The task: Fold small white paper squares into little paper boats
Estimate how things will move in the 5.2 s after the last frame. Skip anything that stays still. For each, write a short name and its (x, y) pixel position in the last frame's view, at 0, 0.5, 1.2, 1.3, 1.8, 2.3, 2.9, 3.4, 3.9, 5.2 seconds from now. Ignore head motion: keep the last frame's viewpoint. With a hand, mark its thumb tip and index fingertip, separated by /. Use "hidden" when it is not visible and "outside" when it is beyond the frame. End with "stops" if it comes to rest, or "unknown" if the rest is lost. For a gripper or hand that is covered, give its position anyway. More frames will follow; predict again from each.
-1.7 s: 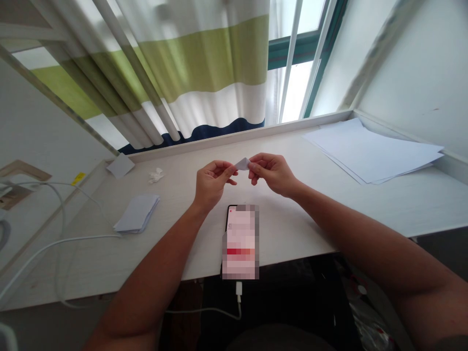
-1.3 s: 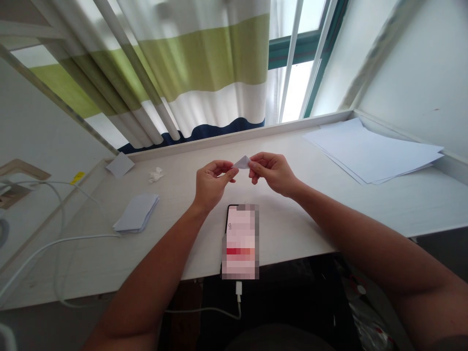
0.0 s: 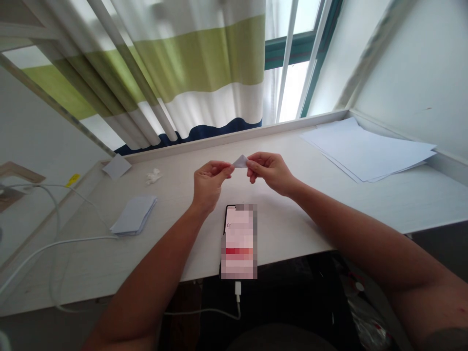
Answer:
small folded white paper boat: (241, 163) (241, 163) (243, 160) (243, 162) (243, 169) (245, 174) (241, 174) (237, 170) stops
left hand: (237, 166)/(229, 166) (238, 173)/(236, 171) (237, 170)/(236, 170) (240, 172)/(237, 172) (246, 178)/(244, 165) (246, 180)/(248, 170) (243, 172)/(243, 171) (242, 166)/(233, 167) (248, 172)/(235, 166) (243, 169)/(242, 168)
right hand: (245, 162)/(244, 165) (246, 161)/(245, 164) (246, 162)/(245, 156) (243, 166)/(244, 159) (240, 174)/(242, 168) (246, 175)/(241, 166) (243, 171)/(242, 163) (242, 169)/(239, 170) (237, 169)/(240, 171) (241, 168)/(244, 173)

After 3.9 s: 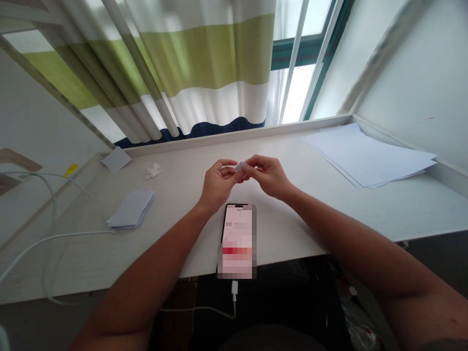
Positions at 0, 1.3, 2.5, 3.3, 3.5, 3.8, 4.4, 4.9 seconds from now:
left hand: (250, 171)/(237, 165) (246, 168)/(244, 167) (248, 170)/(242, 173) (247, 171)/(242, 173) (241, 165)/(237, 165) (240, 167)/(241, 166) (247, 171)/(239, 169) (240, 167)/(239, 167)

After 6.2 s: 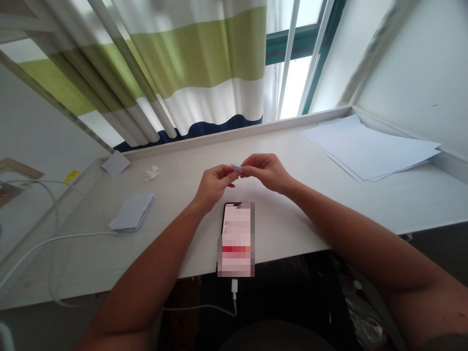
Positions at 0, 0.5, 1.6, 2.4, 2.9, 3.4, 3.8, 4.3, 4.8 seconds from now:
left hand: (243, 171)/(240, 173) (243, 168)/(240, 171) (241, 170)/(243, 165) (244, 170)/(242, 166) (242, 171)/(231, 164) (246, 172)/(241, 173) (246, 173)/(240, 179) (243, 170)/(238, 172) (236, 162)/(231, 166)

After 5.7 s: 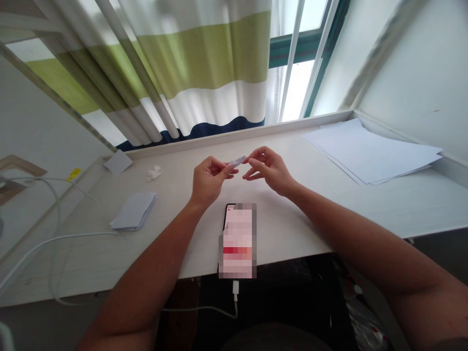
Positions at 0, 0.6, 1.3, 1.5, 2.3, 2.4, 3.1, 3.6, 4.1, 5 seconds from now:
small folded white paper boat: (238, 162) (243, 172) (242, 167) (252, 161) (328, 145) (329, 145) (323, 142) (320, 141) stops
small white paper square: hidden hidden hidden hidden hidden hidden hidden hidden (132, 206) (117, 218)
left hand: (240, 166)/(227, 170) (247, 172)/(240, 172) (249, 169)/(242, 167) (258, 159)/(254, 163) (331, 140)/(327, 145) (329, 142)/(326, 146) (271, 137)/(268, 138) (164, 210)/(140, 193) (130, 218)/(121, 206) (88, 212)/(92, 207)
right hand: (245, 162)/(248, 160) (238, 170)/(239, 173) (240, 162)/(243, 169) (249, 155)/(253, 159) (331, 143)/(331, 140) (332, 143)/(331, 140) (306, 133)/(309, 134) (175, 216)/(172, 190) (137, 220)/(138, 204) (121, 209)/(130, 208)

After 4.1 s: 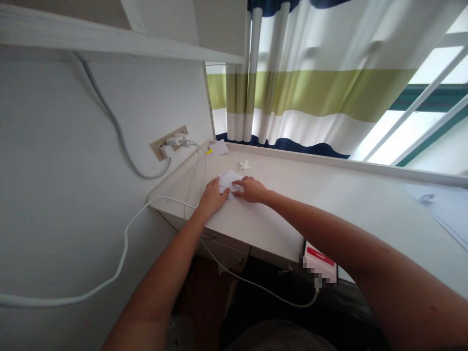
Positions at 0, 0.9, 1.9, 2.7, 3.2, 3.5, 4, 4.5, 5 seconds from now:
small white paper square: (230, 181) (229, 186) (351, 179) (343, 187) (347, 192) (345, 193) (348, 195) (356, 199) (356, 193)
left hand: (227, 189)/(221, 178) (222, 175)/(221, 172) (357, 179)/(340, 183) (347, 185)/(332, 186) (347, 190)/(339, 187) (348, 191)/(339, 187) (353, 192)/(342, 188) (357, 196)/(344, 199) (359, 191)/(346, 195)
right hand: (233, 193)/(233, 182) (231, 181)/(234, 183) (367, 181)/(357, 188) (355, 189)/(346, 189) (360, 188)/(353, 185) (356, 191)/(348, 189) (356, 189)/(347, 193) (361, 186)/(351, 193) (368, 186)/(352, 196)

